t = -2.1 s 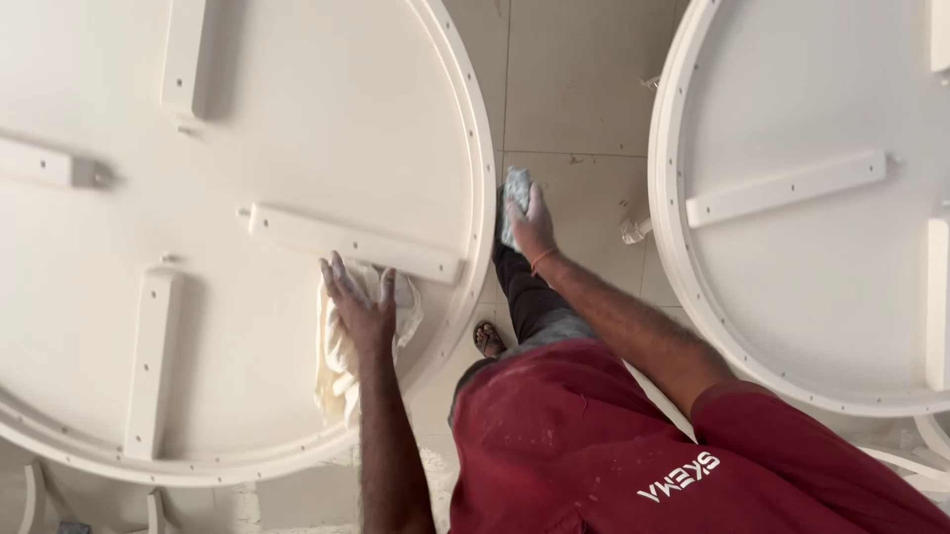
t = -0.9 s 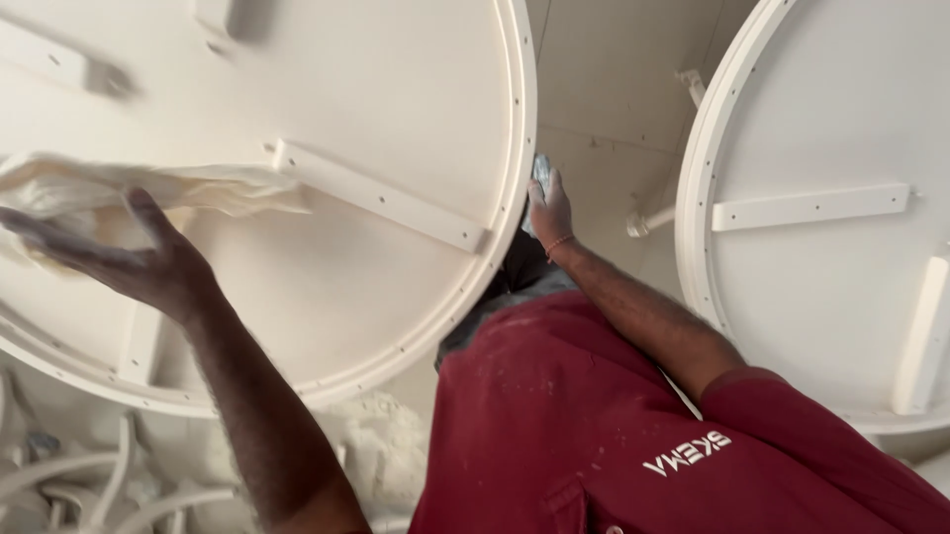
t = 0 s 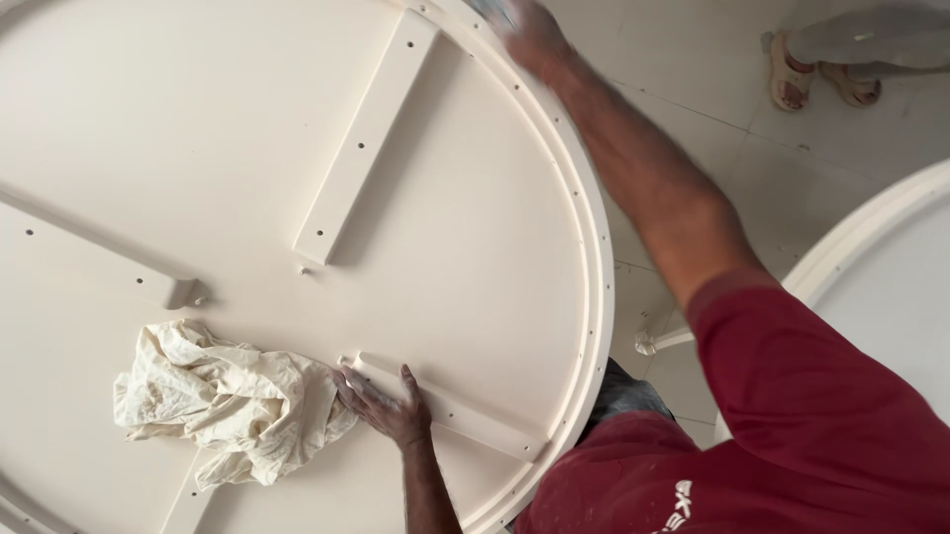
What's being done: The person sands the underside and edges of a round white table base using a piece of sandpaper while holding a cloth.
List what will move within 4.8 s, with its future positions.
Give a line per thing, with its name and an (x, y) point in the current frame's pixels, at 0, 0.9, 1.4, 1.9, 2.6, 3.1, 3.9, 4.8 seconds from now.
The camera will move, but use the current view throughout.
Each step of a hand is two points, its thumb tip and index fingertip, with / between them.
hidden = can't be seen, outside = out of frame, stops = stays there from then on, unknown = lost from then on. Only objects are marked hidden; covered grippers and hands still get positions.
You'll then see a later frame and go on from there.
blue-grey sandpaper: (490, 9) (609, 351) (603, 195) (603, 273) (604, 373) (602, 342) hidden (599, 346)
left hand: (405, 365)/(344, 367) (400, 369)/(340, 369) (402, 369)/(342, 370) (401, 355)/(341, 355) (400, 367)/(340, 366) (392, 383)/(346, 357) (374, 379)/(332, 347) (374, 385)/(330, 352)
right hand: (490, 18)/(492, 7) (608, 347)/(611, 336) (598, 190)/(587, 174) (489, 40)/(488, 26) (598, 384)/(607, 355) (578, 354)/(594, 325) (471, 82)/(482, 73) (572, 354)/(601, 326)

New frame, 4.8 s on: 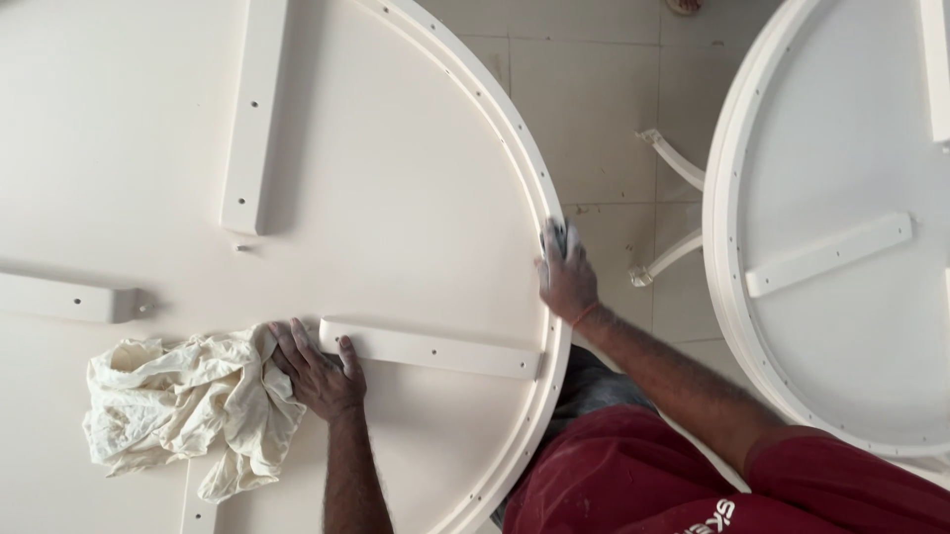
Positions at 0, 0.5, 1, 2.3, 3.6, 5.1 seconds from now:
blue-grey sandpaper: (557, 239) hidden hidden hidden (541, 250) (542, 249)
right hand: (536, 258)/(550, 217) (405, 36)/(399, 18) unknown

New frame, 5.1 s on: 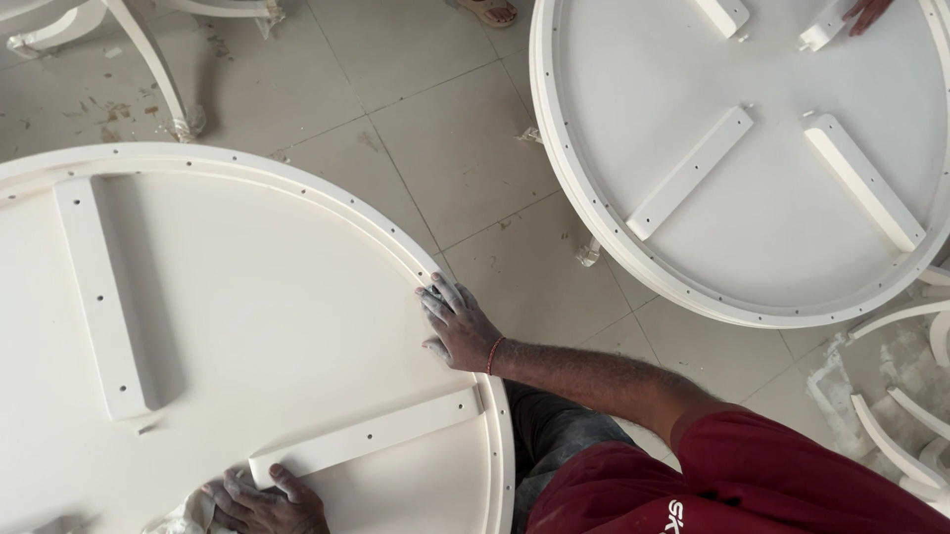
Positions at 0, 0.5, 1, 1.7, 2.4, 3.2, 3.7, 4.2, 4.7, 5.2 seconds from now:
blue-grey sandpaper: (435, 291) (438, 289) (441, 291) (461, 318) (336, 268) (326, 260) (294, 253) (302, 263) (311, 258) (274, 236)
right hand: (425, 347)/(427, 304) (427, 345)/(428, 303) (431, 346)/(430, 305) (472, 384)/(459, 339) (225, 229)/(198, 192) (327, 262)/(304, 254) (285, 244)/(290, 227) (303, 247)/(297, 238) (304, 242)/(298, 237) (299, 263)/(245, 245)

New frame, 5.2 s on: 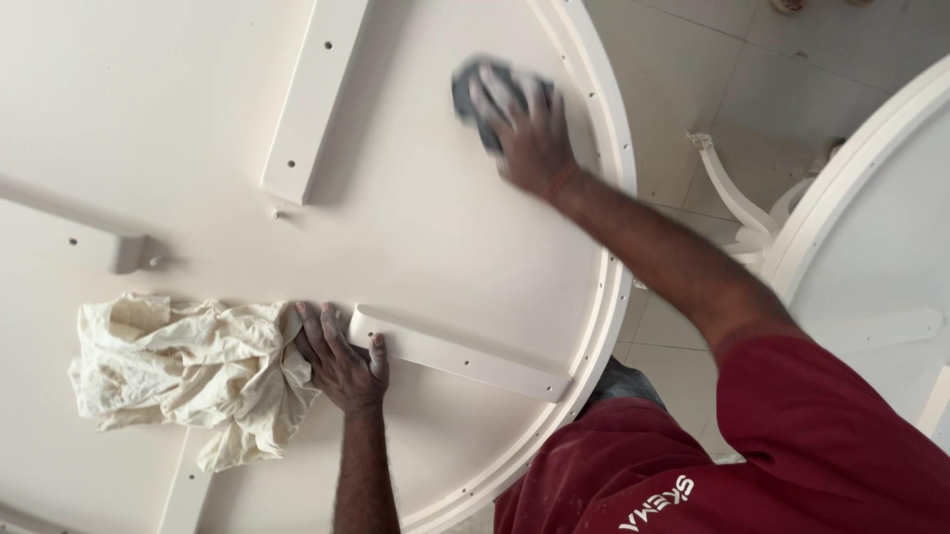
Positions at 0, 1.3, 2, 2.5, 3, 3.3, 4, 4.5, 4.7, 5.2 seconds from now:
blue-grey sandpaper: (497, 101) hidden (339, 259) (397, 264) (413, 270) (538, 328) (495, 314) (444, 131) (425, 250) (408, 188)
left hand: (376, 333)/(327, 306) (380, 329)/(328, 302) (381, 326)/(322, 303) (366, 331)/(288, 318) (367, 331)/(303, 307) stops

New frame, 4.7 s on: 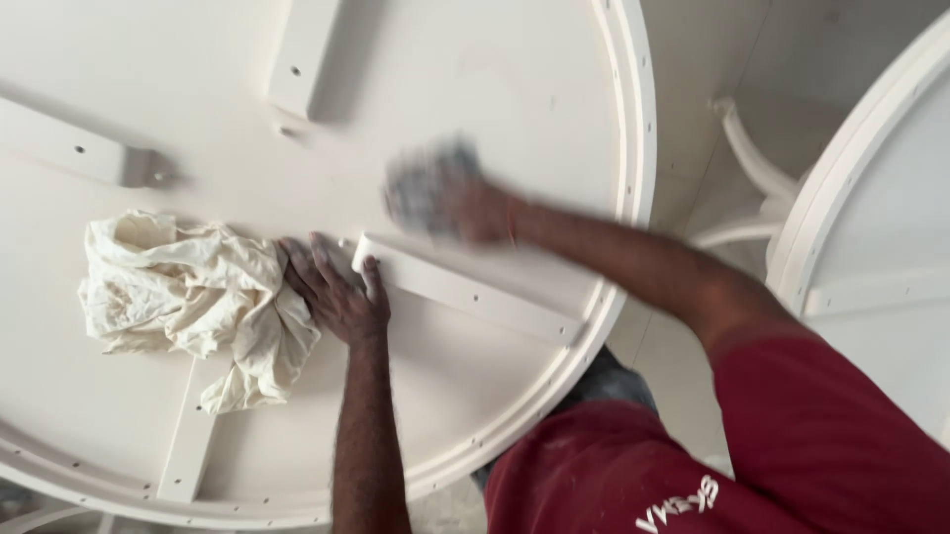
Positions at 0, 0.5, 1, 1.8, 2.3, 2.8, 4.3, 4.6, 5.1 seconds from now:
blue-grey sandpaper: (432, 187) (414, 120) (450, 104) (509, 77) outside (582, 169) hidden (521, 159) (395, 234)
right hand: (432, 224)/(393, 210) (402, 176)/(370, 143) (488, 5)/outside (483, 120)/(463, 68) outside (547, 191)/(555, 141) (498, 94)/(501, 83) (517, 214)/(490, 190) (389, 272)/(362, 234)

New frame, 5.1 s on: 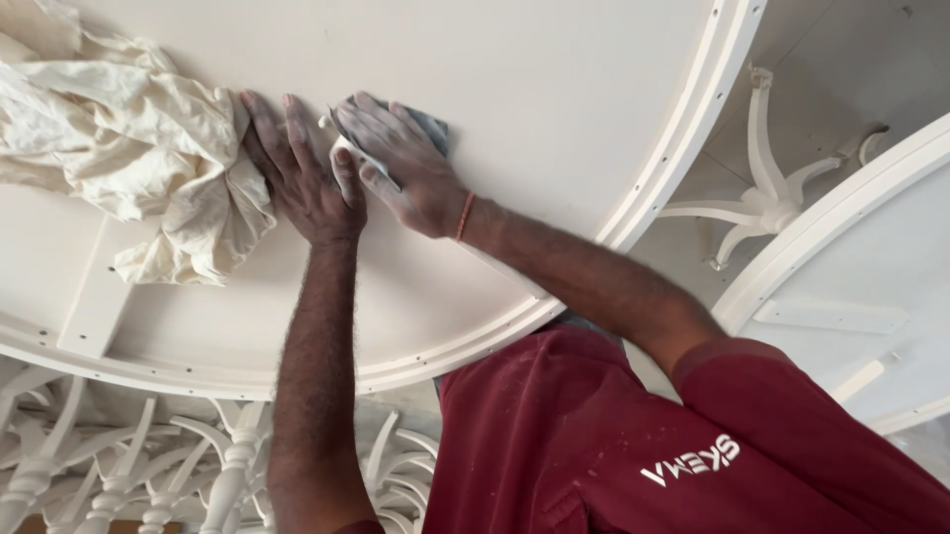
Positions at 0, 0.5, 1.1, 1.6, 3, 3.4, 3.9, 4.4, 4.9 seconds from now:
blue-grey sandpaper: (395, 136) (495, 240) (563, 224) (575, 244) (527, 276) (385, 169) (382, 145) (399, 199) (450, 227)
crumpled off-white cloth: (131, 148) (131, 148) (131, 148) (169, 162) (152, 228) (141, 220) (147, 226) (141, 231) (108, 270)
left hand: (346, 157)/(291, 104) (346, 161)/(295, 108) (363, 172)/(308, 121) (253, 219)/(200, 195) (218, 316)/(199, 315) (216, 319)/(199, 317) (216, 323)/(202, 320) (213, 331)/(196, 323) (138, 319)/(113, 317)
right hand: (377, 181)/(355, 126) (483, 270)/(482, 227) (587, 249)/(584, 210) (585, 254)/(581, 253) (513, 294)/(488, 263) (398, 196)/(338, 165) (368, 172)/(342, 146) (404, 220)/(349, 200) (442, 237)/(422, 188)

